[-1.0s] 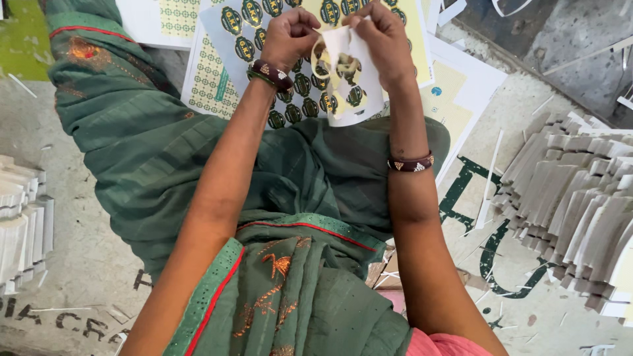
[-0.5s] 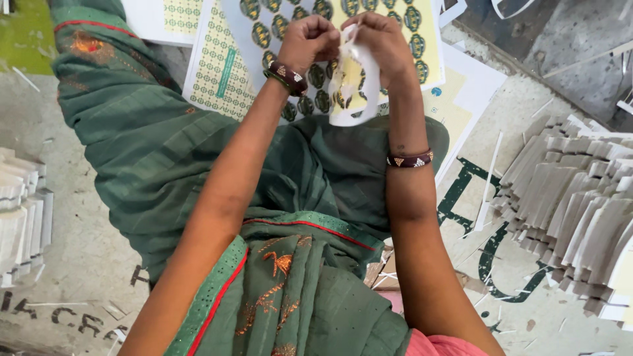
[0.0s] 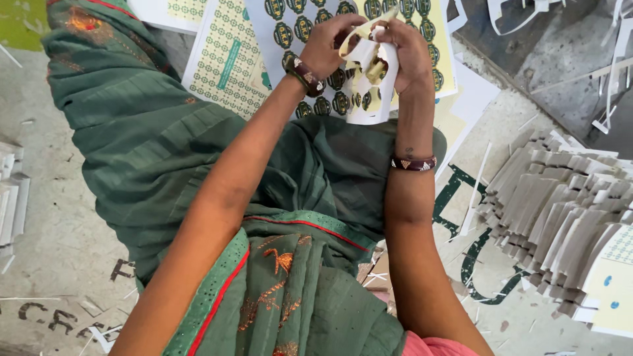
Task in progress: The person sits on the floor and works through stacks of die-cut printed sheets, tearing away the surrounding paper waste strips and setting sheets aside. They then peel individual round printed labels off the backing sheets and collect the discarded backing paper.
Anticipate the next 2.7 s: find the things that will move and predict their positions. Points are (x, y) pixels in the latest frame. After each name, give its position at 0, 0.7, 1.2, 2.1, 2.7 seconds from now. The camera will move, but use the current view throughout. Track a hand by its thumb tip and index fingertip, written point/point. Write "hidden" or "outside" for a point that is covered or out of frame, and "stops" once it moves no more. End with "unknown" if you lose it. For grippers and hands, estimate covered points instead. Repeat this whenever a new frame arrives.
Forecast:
torn backing paper scrap with holes: (371, 71) (377, 77) (384, 85) (361, 106) (395, 115)
left hand: (368, 35)/(372, 14) (378, 51)/(374, 39) (357, 60)/(371, 54) (362, 56)/(358, 56) (357, 76)/(367, 67)
right hand: (383, 29)/(376, 26) (377, 38)/(372, 34) (406, 38)/(394, 35) (359, 72)/(372, 69) (403, 77)/(396, 80)

